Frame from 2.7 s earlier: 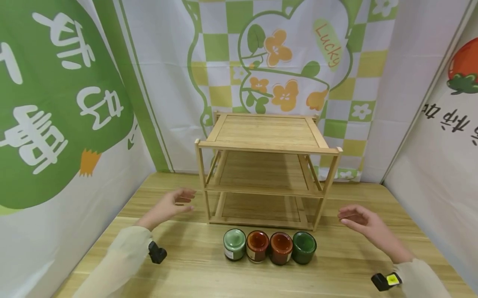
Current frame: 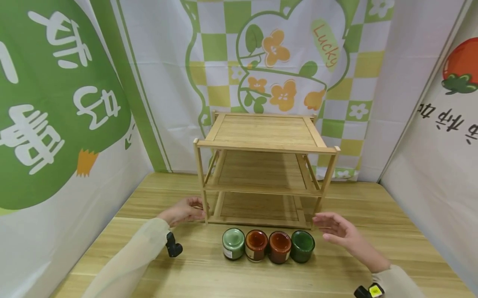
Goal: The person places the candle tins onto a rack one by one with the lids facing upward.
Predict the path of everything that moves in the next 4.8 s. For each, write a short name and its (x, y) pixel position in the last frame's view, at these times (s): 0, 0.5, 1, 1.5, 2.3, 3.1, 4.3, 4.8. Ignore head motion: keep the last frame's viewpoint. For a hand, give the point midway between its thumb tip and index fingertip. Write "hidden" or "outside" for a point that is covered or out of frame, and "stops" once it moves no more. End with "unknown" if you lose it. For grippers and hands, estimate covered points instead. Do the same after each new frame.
dark green candle jar with black lid: (302, 246) (302, 246) (302, 246) (302, 247) (302, 248) (306, 241) (310, 225) (306, 220)
right hand: (312, 223) (300, 234) (296, 242) (294, 245) (293, 246) (297, 237) (298, 219) (296, 210)

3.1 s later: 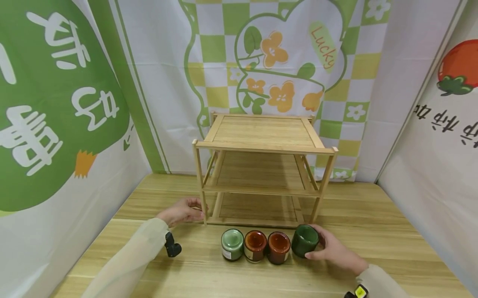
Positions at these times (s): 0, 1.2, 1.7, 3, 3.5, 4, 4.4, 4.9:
dark green candle jar with black lid: (305, 241) (309, 225) (304, 220) (298, 188) (287, 162) (271, 131) (254, 113) (241, 107)
right hand: (296, 237) (296, 219) (295, 210) (289, 179) (278, 153) (263, 122) (246, 106) (234, 100)

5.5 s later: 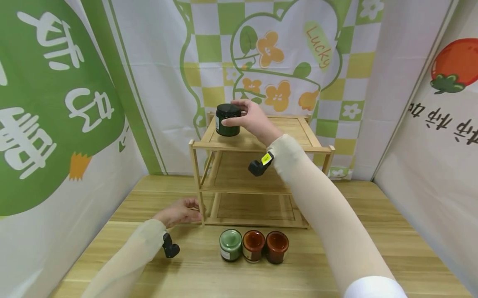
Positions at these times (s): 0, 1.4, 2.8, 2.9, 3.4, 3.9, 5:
right hand: (222, 112) (216, 121) (260, 126) (266, 133) (275, 163) (273, 188) (274, 235)

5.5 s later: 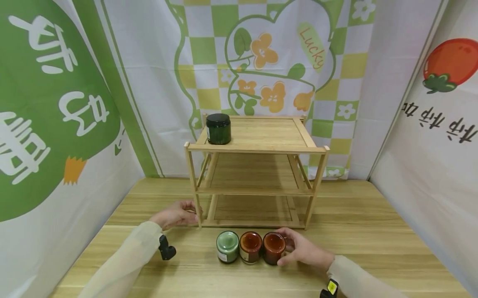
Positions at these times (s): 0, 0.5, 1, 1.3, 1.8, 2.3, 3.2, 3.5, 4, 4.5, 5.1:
amber candle jar with black lid: (273, 248) (274, 248) (274, 248) (274, 248) (275, 247) (277, 240) (281, 226) (285, 220) (289, 213) (288, 208) (291, 186)
right hand: (267, 244) (266, 245) (265, 246) (265, 246) (268, 245) (269, 236) (271, 223) (272, 215) (276, 209) (277, 199) (283, 178)

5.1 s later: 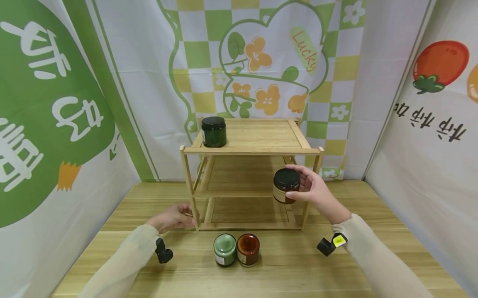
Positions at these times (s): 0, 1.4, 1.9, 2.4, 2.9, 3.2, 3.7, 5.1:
amber candle jar with black lid: (286, 186) (273, 155) (263, 135) (252, 123) (244, 119) (242, 116) (240, 123) (238, 131)
right hand: (278, 179) (266, 149) (256, 129) (244, 117) (237, 112) (236, 110) (233, 117) (231, 127)

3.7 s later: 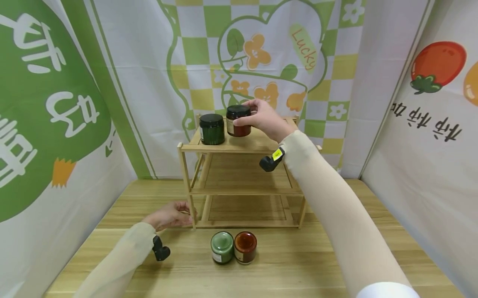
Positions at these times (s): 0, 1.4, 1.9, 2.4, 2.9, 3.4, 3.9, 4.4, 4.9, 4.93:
right hand: (232, 115) (230, 125) (230, 125) (242, 109) (264, 107) (275, 142) (266, 185) (260, 213) (252, 229) (252, 229)

